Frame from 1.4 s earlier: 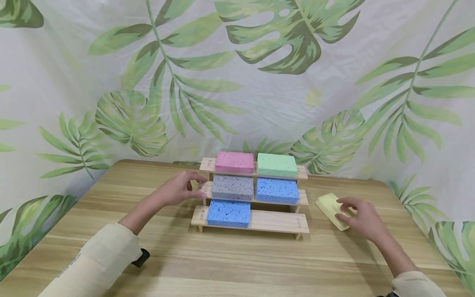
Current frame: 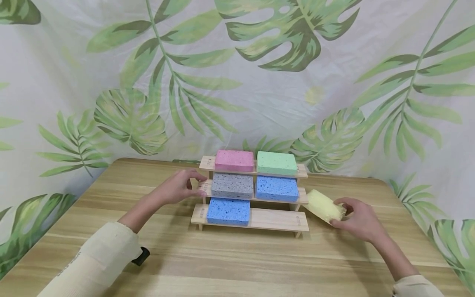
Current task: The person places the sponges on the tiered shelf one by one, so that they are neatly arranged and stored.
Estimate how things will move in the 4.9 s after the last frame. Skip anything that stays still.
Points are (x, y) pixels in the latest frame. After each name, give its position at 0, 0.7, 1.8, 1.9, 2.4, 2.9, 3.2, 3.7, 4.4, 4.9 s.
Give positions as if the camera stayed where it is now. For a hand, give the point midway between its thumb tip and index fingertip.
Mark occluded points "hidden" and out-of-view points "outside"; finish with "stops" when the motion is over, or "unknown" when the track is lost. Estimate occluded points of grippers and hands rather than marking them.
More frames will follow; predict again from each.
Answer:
yellow sponge: (324, 207) (328, 205) (335, 196) (335, 196) (327, 198) (312, 205) (305, 208) (294, 215) (275, 223) (273, 220)
right hand: (321, 212) (328, 208) (338, 202) (338, 201) (331, 203) (315, 209) (308, 210) (299, 217) (279, 225) (278, 225)

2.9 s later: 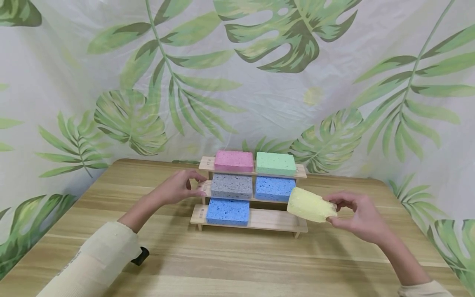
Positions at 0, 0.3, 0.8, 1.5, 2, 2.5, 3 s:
yellow sponge: (311, 205) (304, 208) (293, 215) (274, 223) stops
right hand: (314, 209) (307, 210) (298, 217) (278, 225) (277, 225) stops

